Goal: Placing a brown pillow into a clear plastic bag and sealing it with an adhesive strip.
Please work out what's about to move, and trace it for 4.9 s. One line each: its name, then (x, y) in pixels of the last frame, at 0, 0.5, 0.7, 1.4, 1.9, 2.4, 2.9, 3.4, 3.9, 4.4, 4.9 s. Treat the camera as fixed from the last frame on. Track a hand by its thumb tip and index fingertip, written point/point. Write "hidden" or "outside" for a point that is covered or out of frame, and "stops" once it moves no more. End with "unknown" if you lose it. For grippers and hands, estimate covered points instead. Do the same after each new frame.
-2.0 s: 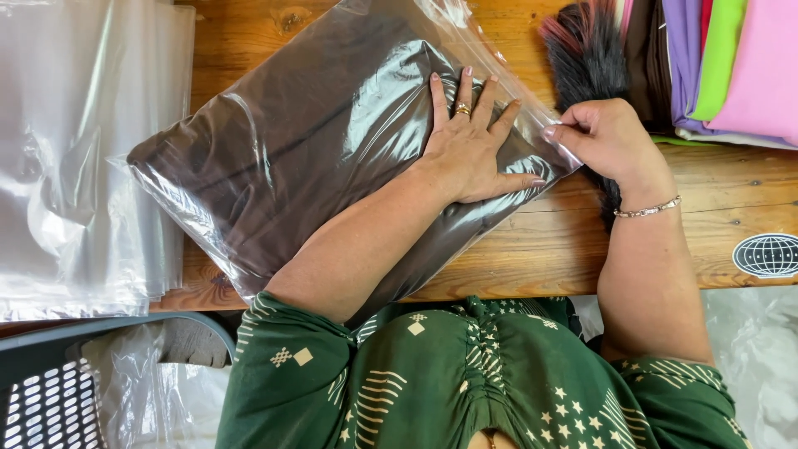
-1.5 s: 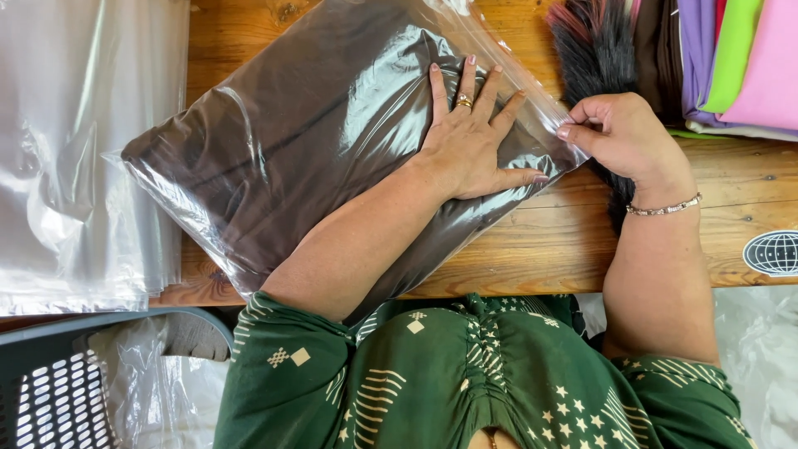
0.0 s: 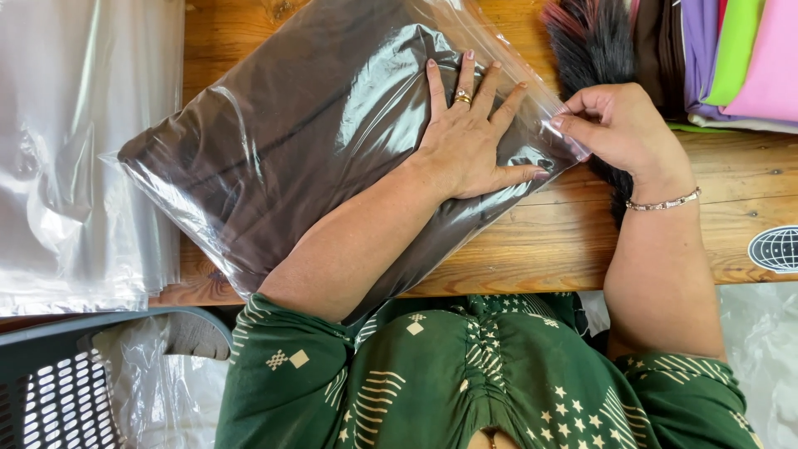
left hand: (547, 172)/(523, 85) (548, 175)/(525, 83) (546, 174)/(522, 80) (545, 173)/(511, 75) (547, 172)/(511, 65) (546, 172)/(514, 63) (548, 174)/(517, 57) stops
right hand: (556, 120)/(560, 133) (540, 109)/(543, 121) (544, 106)/(548, 122) (537, 104)/(543, 115) (528, 93)/(538, 105) (531, 83)/(534, 90) (539, 77)/(523, 80) (520, 70)/(522, 74) (513, 59)/(517, 67) (496, 46)/(494, 56) (526, 71)/(520, 81)

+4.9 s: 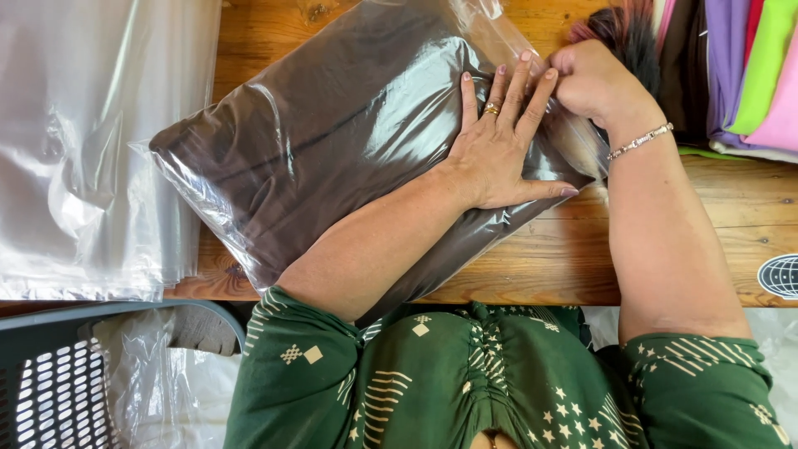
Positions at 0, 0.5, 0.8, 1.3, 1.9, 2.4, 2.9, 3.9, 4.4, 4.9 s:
clear plastic bag with brown pillow: (374, 150) (409, 179) (407, 189) (409, 204) (406, 188) (401, 182) (399, 182) (391, 179) (393, 188) (398, 182)
left hand: (575, 191)/(552, 73) (625, 235)/(608, 128) (589, 202)/(594, 129) (481, 162)/(483, 86) (474, 151)/(459, 79) (475, 151)/(457, 83) (467, 151)/(457, 86) (462, 148)/(440, 75) (425, 141)/(415, 110) unknown
right hand: (552, 87)/(546, 97) (607, 171)/(601, 178) (581, 161)/(598, 137) (456, 243)/(488, 157) (445, 225)/(477, 149) (445, 226)/(477, 149) (436, 151)/(454, 76) (436, 108)/(449, 61) (430, 119)/(449, 61) (437, 123)/(437, 85)

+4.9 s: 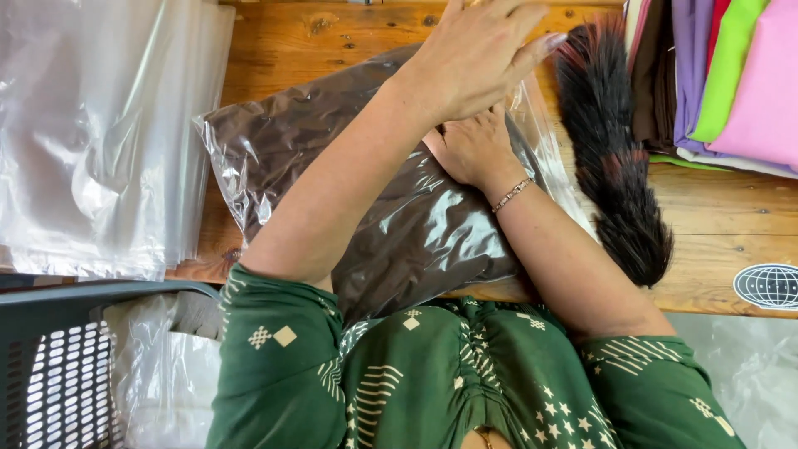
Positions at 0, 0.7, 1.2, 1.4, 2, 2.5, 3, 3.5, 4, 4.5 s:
right hand: (420, 123)/(423, 90) (477, 92)/(473, 75) (522, 79)/(531, 67) (524, 72)/(523, 65) (520, 64)/(523, 61) (501, 73)/(503, 70) (512, 73)/(515, 78) (508, 62)/(513, 64) (505, 62)/(509, 58) (500, 63)/(509, 55)

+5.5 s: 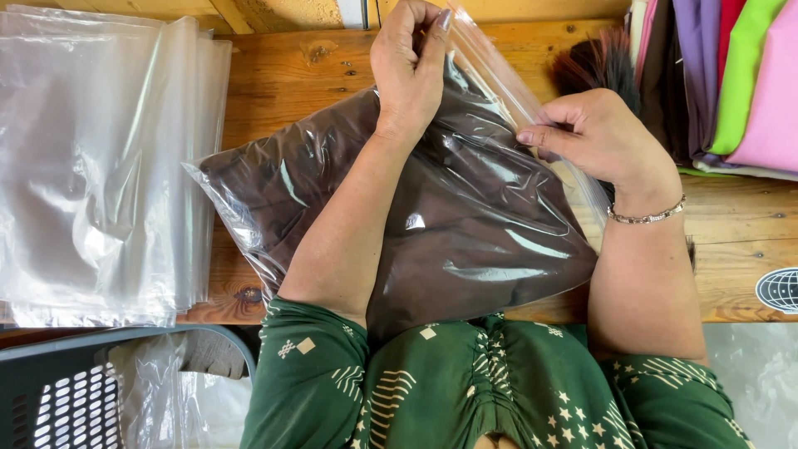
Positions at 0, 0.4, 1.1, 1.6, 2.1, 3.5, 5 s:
left hand: (443, 17)/(439, 34) (463, 21)/(461, 35) (515, 52)/(507, 64) (515, 49)/(507, 59) (519, 56)/(507, 69) (517, 92)/(528, 28) (530, 77)/(519, 86)
right hand: (519, 135)/(557, 157) (522, 124)/(528, 103) (530, 98)/(541, 99) (527, 105)/(529, 104) (526, 95)/(535, 95) (544, 79)/(551, 80) (527, 96)/(535, 99)

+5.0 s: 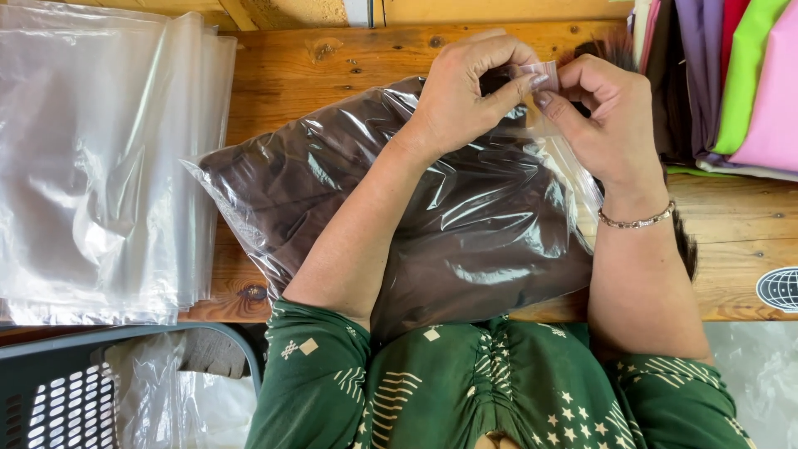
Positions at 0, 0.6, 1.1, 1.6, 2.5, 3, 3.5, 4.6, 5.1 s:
left hand: (540, 75)/(529, 83) (525, 43)/(520, 52) (485, 18)/(481, 36) (523, 48)/(519, 53) (544, 64)/(541, 63) (532, 73)/(534, 54) (533, 76)/(535, 53) (532, 74)/(533, 68) (532, 74)/(534, 68)
right hand: (535, 94)/(542, 97) (537, 91)/(541, 94) (545, 100)/(547, 102) (544, 94)/(550, 77) (537, 87)/(543, 82) (543, 87)/(547, 83) (539, 88)/(547, 88) (530, 90)/(531, 97) (528, 93)/(535, 96)

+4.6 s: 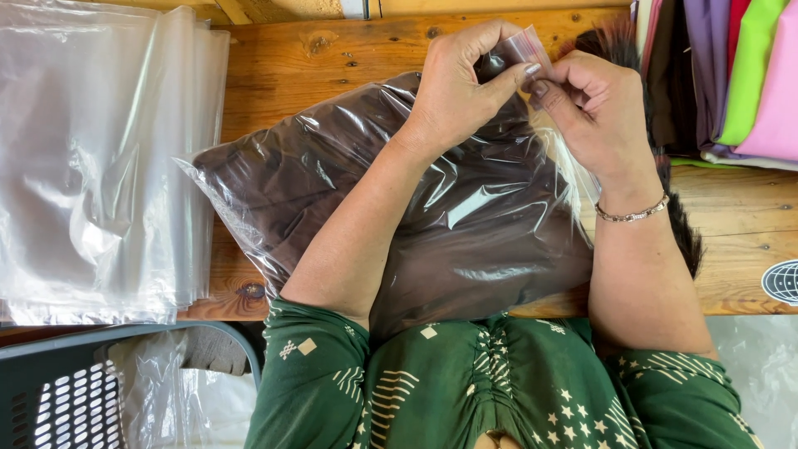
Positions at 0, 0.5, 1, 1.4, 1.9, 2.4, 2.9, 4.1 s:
left hand: (531, 66)/(531, 60) (531, 66)/(533, 59) (530, 65)/(531, 58) (524, 48)/(523, 41) (506, 30)/(504, 24) (479, 11)/(474, 29) outside/(436, 17) outside/(463, 13)
right hand: (529, 83)/(530, 90) (527, 86)/(535, 89) (526, 87)/(537, 87) (536, 84)/(545, 88) (545, 84)/(550, 88) (544, 98)/(548, 101) (534, 112)/(554, 138) (659, 200)/(666, 182)

